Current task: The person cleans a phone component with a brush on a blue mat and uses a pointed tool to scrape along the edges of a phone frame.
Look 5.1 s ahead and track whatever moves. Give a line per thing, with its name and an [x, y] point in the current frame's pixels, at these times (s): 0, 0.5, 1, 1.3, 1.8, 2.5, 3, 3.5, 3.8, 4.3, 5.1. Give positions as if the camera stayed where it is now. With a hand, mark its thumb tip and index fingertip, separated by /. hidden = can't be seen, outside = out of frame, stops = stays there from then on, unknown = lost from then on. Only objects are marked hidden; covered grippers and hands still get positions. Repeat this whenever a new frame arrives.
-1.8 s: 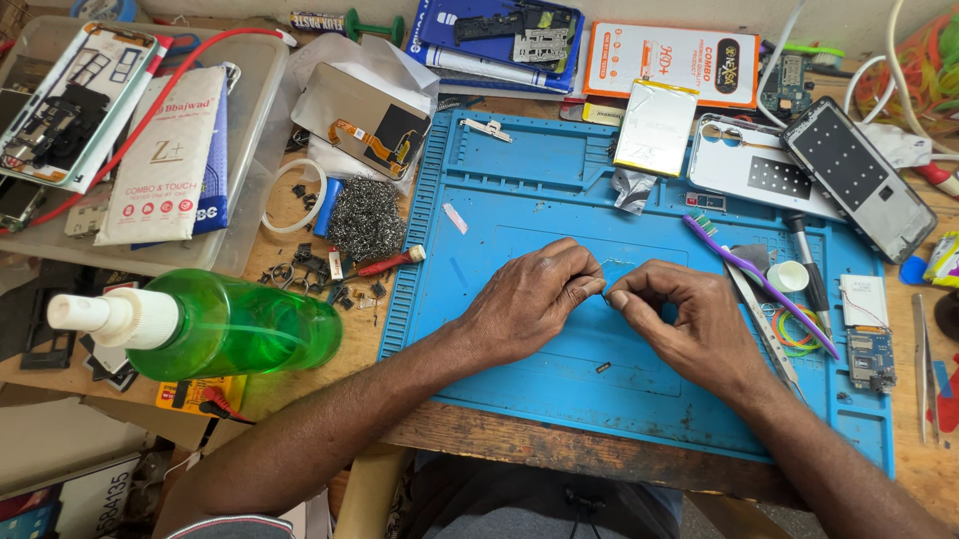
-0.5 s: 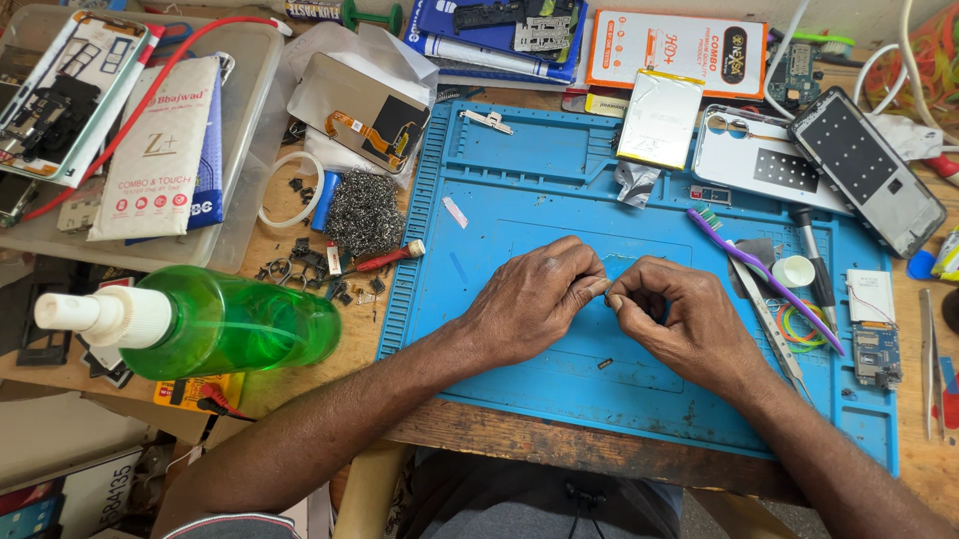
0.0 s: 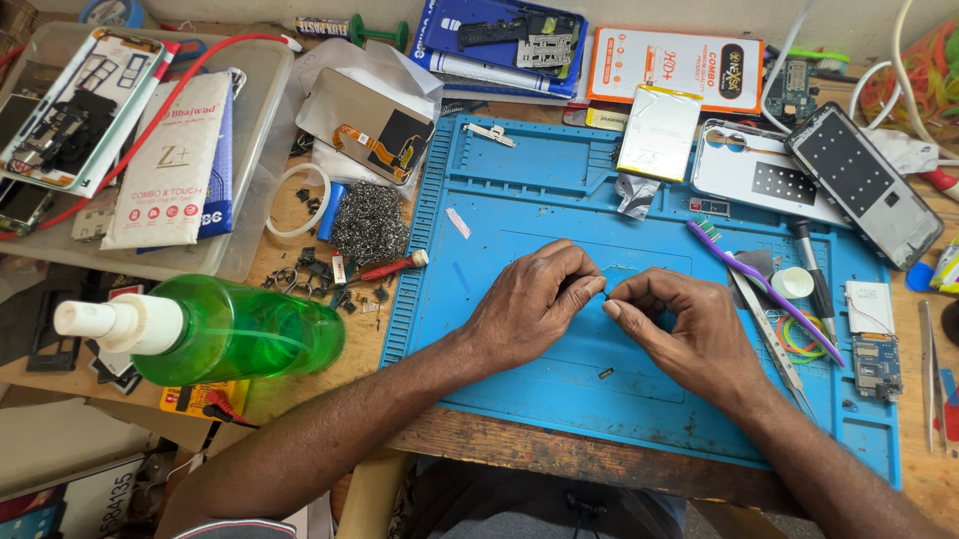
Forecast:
left hand: [603, 284]/[588, 293] [596, 295]/[587, 297] [598, 303]/[587, 304] [598, 305]/[586, 307] [601, 290]/[589, 296] [598, 292]/[592, 293] [606, 301]/[607, 302] [601, 301]/[600, 305] [594, 291]/[588, 301] [579, 265]/[570, 287] [600, 283]/[596, 254]
right hand: [612, 314]/[615, 307] [619, 312]/[621, 308] [617, 308]/[617, 304] [615, 309]/[615, 303] [607, 311]/[612, 269] [614, 312]/[614, 275] [612, 320]/[612, 287] [610, 323]/[609, 288] [607, 321]/[607, 286] [783, 213]/[776, 189] [881, 214]/[947, 147]

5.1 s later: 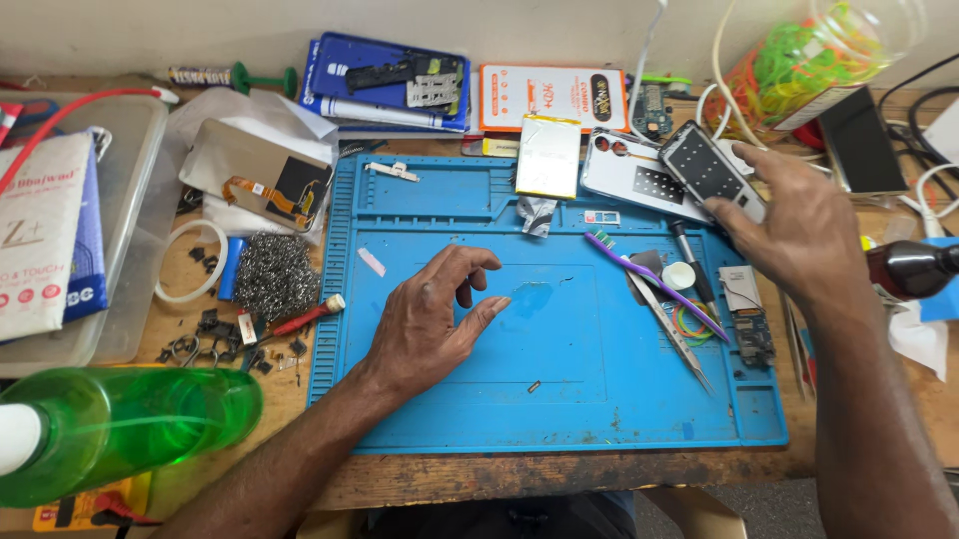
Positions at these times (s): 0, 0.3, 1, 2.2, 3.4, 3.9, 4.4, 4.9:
grey phone frame with black dotted panel: [712, 175] [697, 175] [514, 335] [514, 325] [514, 325] [514, 325] [522, 321] [508, 301]
tiny dark oblong phone component: [533, 386] [533, 386] [533, 386] [543, 344] [436, 263] hidden hidden hidden
left hand: [503, 304]/[494, 277] [488, 289]/[476, 244] [450, 277]/[443, 253] [524, 363]/[517, 349] [416, 263]/[414, 261] [430, 267]/[428, 235] [486, 372]/[518, 267] [489, 368]/[511, 251]
right hand: [713, 209]/[744, 151] [696, 230]/[737, 154] [533, 384]/[513, 279] [543, 364]/[546, 345] [587, 250]/[589, 226] [585, 379]/[561, 270] [528, 378]/[604, 243] [516, 374]/[587, 238]

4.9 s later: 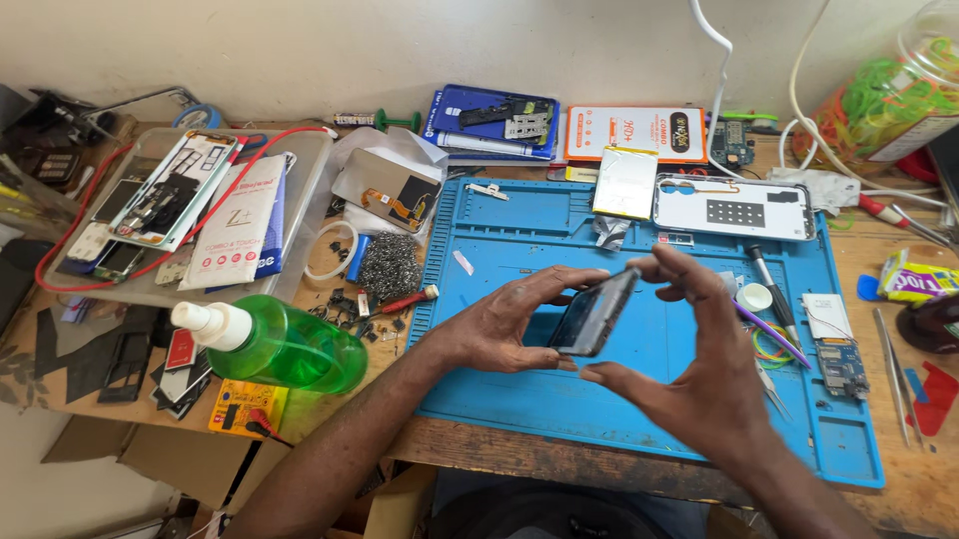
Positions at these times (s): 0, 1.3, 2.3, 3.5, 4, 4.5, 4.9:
grey phone frame with black dotted panel: [593, 313] [549, 303] [550, 294] [534, 295] [533, 303] [530, 303] [538, 299]
purple toothbrush: [764, 328] [607, 286] [653, 273] [594, 262] [605, 232] [576, 294] [571, 278]
left hand: [570, 372]/[600, 268] [597, 350]/[593, 273] [555, 347]/[591, 242] [494, 329]/[575, 265] [510, 357]/[566, 270] [559, 368]/[553, 252] [558, 359]/[555, 248]
right hand: [594, 372]/[666, 250] [668, 360]/[615, 304] [707, 306]/[689, 244] [622, 265]/[596, 256] [645, 236]/[619, 214] [605, 303]/[584, 280] [596, 308]/[577, 291]

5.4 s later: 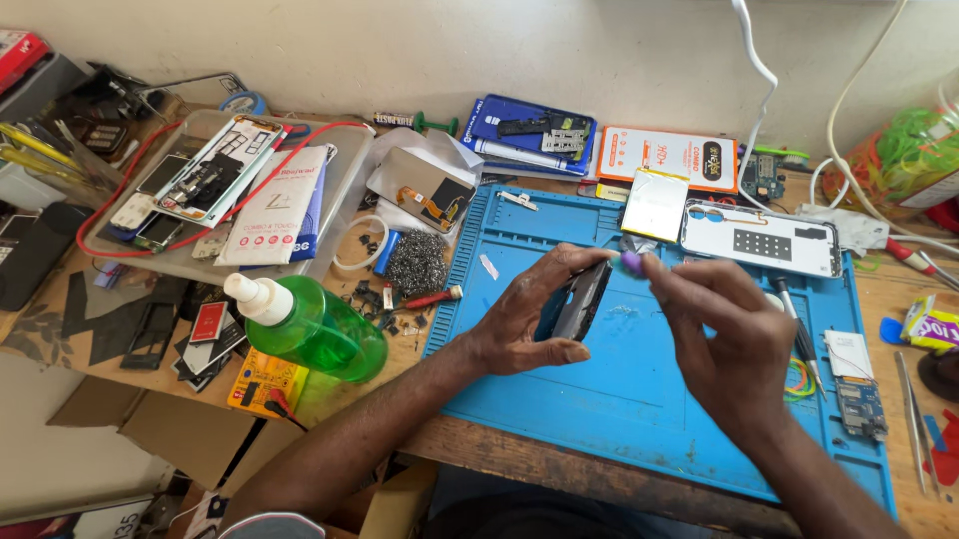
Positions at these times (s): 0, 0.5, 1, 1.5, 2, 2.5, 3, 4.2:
grey phone frame with black dotted panel: [577, 304] [577, 313] [573, 308] [574, 313] [574, 311] [570, 311] [568, 320] [598, 365]
purple toothbrush: [635, 265] [607, 294] [601, 294] [600, 302] [596, 300] [598, 297] [697, 233] [735, 349]
left hand: [591, 365]/[600, 263] [590, 370]/[603, 267] [591, 366]/[602, 264] [592, 366]/[600, 267] [592, 362]/[602, 261] [586, 364]/[598, 266] [566, 374]/[598, 277] [634, 443]/[679, 351]
right hand: [643, 307]/[634, 279] [628, 313]/[618, 292] [618, 324]/[611, 301] [626, 314]/[616, 293] [623, 310]/[617, 293] [622, 311]/[617, 290] [702, 257]/[700, 233] [739, 366]/[733, 338]

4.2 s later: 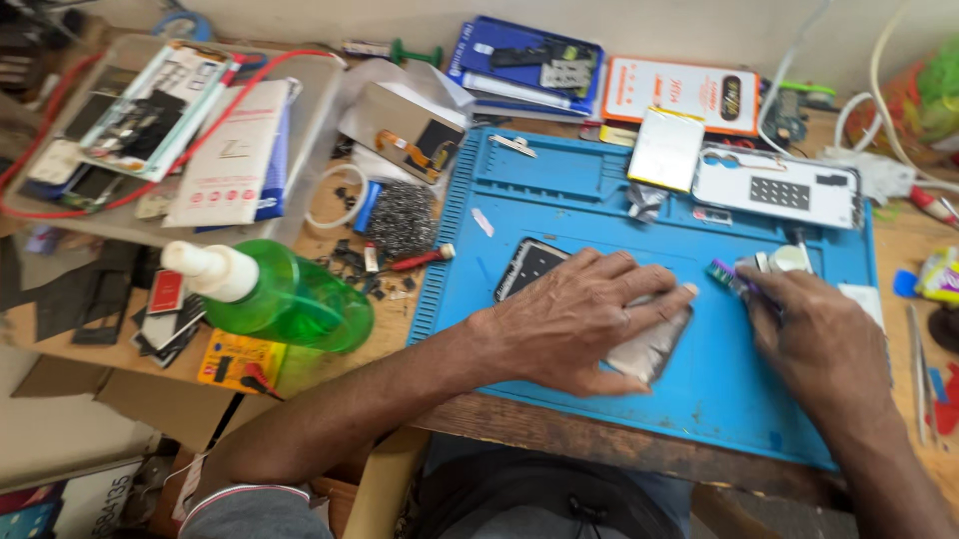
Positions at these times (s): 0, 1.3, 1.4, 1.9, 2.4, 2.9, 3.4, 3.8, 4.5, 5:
grey phone frame with black dotted panel: [599, 311] [629, 309] [629, 311] [620, 310] [626, 307] [628, 307] [632, 305] [640, 298] [652, 305] [657, 307]
purple toothbrush: [742, 284] [769, 309] [751, 305] [680, 279] [779, 326] [783, 360] [785, 370] [940, 358] outside outside
long silver tweezers: [810, 377] [810, 377] [810, 377] [810, 377] [810, 377] [810, 377] [810, 377] [810, 377] outside [948, 285]
left hand: [636, 391]/[690, 294] [556, 346]/[561, 236] [556, 346]/[559, 236] [551, 348]/[552, 233] [555, 346]/[561, 232] [554, 346]/[564, 242] [557, 342]/[569, 240] [568, 338]/[576, 241] [594, 358]/[625, 269] [607, 351]/[641, 275]
right hand: [745, 302]/[741, 273] [730, 304]/[724, 281] [714, 300]/[706, 280] [630, 280]/[622, 265] [737, 316]/[732, 292] [750, 342]/[743, 321] [751, 354]/[750, 334] [912, 341]/[922, 301] outside outside

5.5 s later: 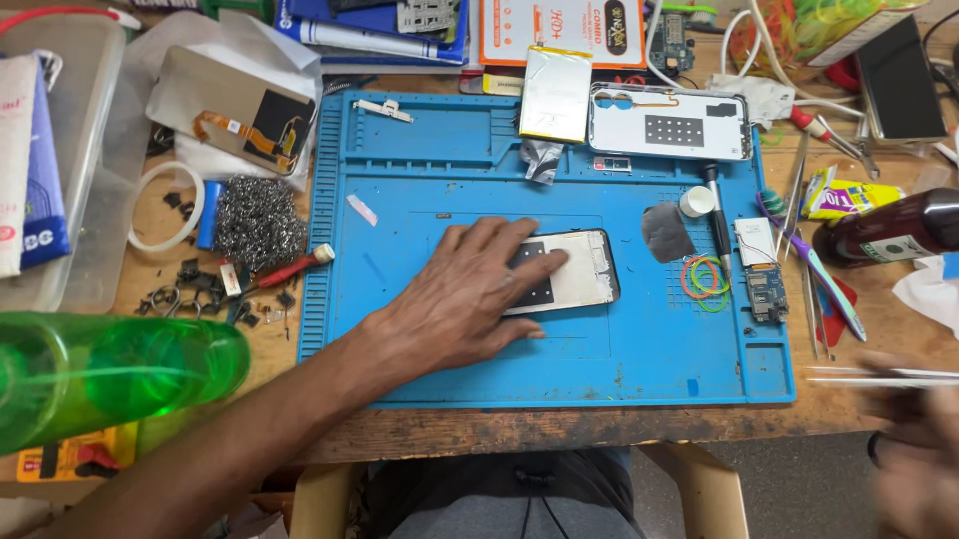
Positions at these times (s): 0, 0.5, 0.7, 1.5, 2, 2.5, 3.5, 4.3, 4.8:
pointed steel tweezers with perforated handle: [884, 377] [729, 291] [687, 304] [668, 305] [675, 297] [664, 290] [684, 277] [663, 283] [669, 276]
left hand: [534, 332]/[560, 256] [522, 324]/[551, 279] [522, 322]/[549, 278] [521, 323]/[543, 279] [523, 320]/[543, 279] [520, 316]/[541, 272] [521, 324]/[548, 281] stops
right hand: [910, 345]/[955, 322] [657, 302]/[667, 282] [625, 296]/[636, 278] [607, 284]/[608, 265] [614, 282]/[616, 262] [605, 274]/[606, 255] [618, 266]/[616, 251] [602, 267]/[601, 250] [607, 265]/[607, 247]

